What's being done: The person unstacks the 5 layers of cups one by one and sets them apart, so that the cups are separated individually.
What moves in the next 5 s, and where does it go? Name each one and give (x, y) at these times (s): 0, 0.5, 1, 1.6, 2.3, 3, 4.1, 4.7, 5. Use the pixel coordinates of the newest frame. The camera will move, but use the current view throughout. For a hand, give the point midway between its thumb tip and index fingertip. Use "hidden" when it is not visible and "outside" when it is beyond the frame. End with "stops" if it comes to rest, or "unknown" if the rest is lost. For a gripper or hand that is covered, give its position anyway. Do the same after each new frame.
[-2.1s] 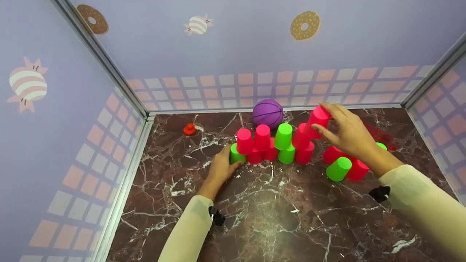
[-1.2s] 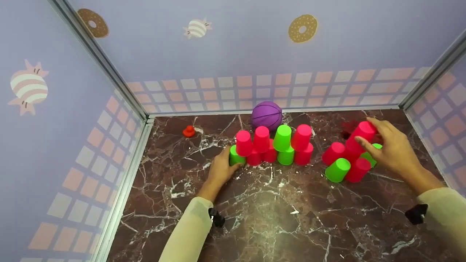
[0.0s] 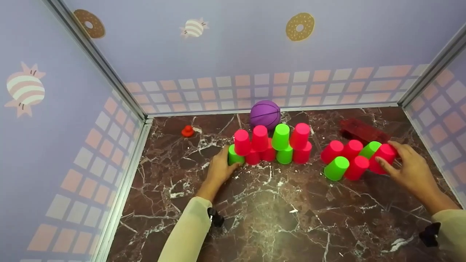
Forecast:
pink plastic cup: (382, 159) (376, 169) stops
pink plastic cup: (300, 136) (300, 136) (300, 136) (300, 136) (300, 136) (300, 135) (335, 155) (346, 176) (345, 182)
right hand: (380, 148) (375, 161) (376, 159) (362, 142) (303, 127) (298, 127) (336, 146) (347, 168) (345, 175)

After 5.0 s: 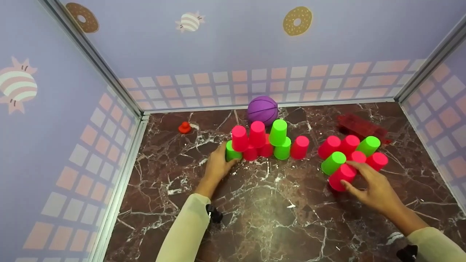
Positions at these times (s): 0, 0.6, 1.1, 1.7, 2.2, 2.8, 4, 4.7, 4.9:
green plastic cup: (278, 132) (278, 132) (278, 132) (278, 132) (278, 132) (278, 132) (301, 134) (340, 147) (349, 152)
right hand: (342, 170) (338, 176) (338, 175) (335, 154) (306, 132) (279, 125) (300, 127) (339, 139) (348, 144)

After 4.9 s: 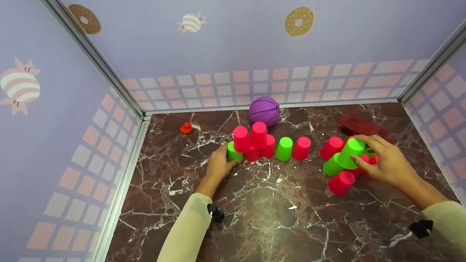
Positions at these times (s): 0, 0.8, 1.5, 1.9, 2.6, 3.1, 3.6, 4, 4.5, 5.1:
green plastic cup: (351, 154) (369, 174) (363, 182) stops
right hand: (351, 145) (365, 165) (362, 176) (361, 175) (352, 160) (319, 140) (286, 132) (267, 128) (258, 127) (255, 126)

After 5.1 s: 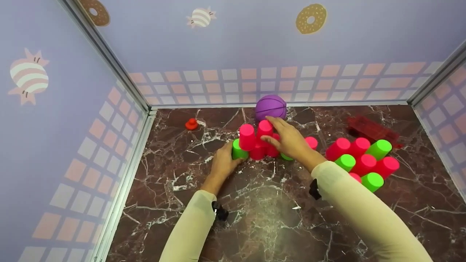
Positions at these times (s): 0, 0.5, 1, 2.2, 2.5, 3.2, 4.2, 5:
pink plastic cup: (265, 132) (269, 130) (285, 127) (352, 143) (373, 153) (402, 173) (395, 187) (393, 189)
right hand: (262, 124) (266, 122) (281, 118) (348, 134) (369, 142) (396, 162) (390, 178) (384, 159)

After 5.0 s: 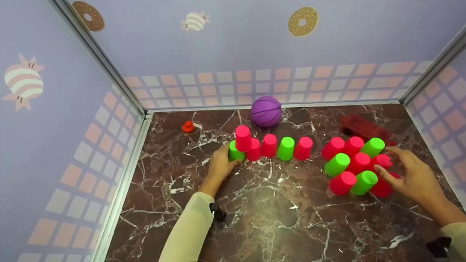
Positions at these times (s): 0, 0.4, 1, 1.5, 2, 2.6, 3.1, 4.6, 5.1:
pink plastic cup: (243, 138) (243, 138) (243, 138) (243, 138) (243, 139) (248, 138) (278, 134) (336, 174) (339, 190)
right hand: (378, 157) (334, 138) (267, 129) (242, 129) (237, 132) (242, 130) (274, 126) (335, 166) (337, 183)

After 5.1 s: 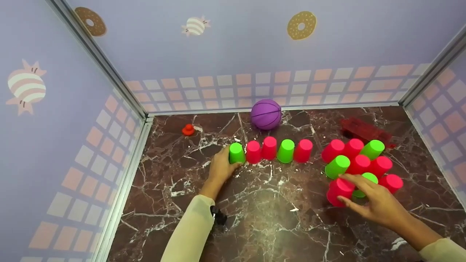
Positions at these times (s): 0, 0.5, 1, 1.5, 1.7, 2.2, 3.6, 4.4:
pink plastic cup: (339, 192) (346, 201) (348, 206) stops
right hand: (337, 185) (344, 196) (345, 201) (347, 200) (347, 197) (338, 167) (300, 142) (307, 140)

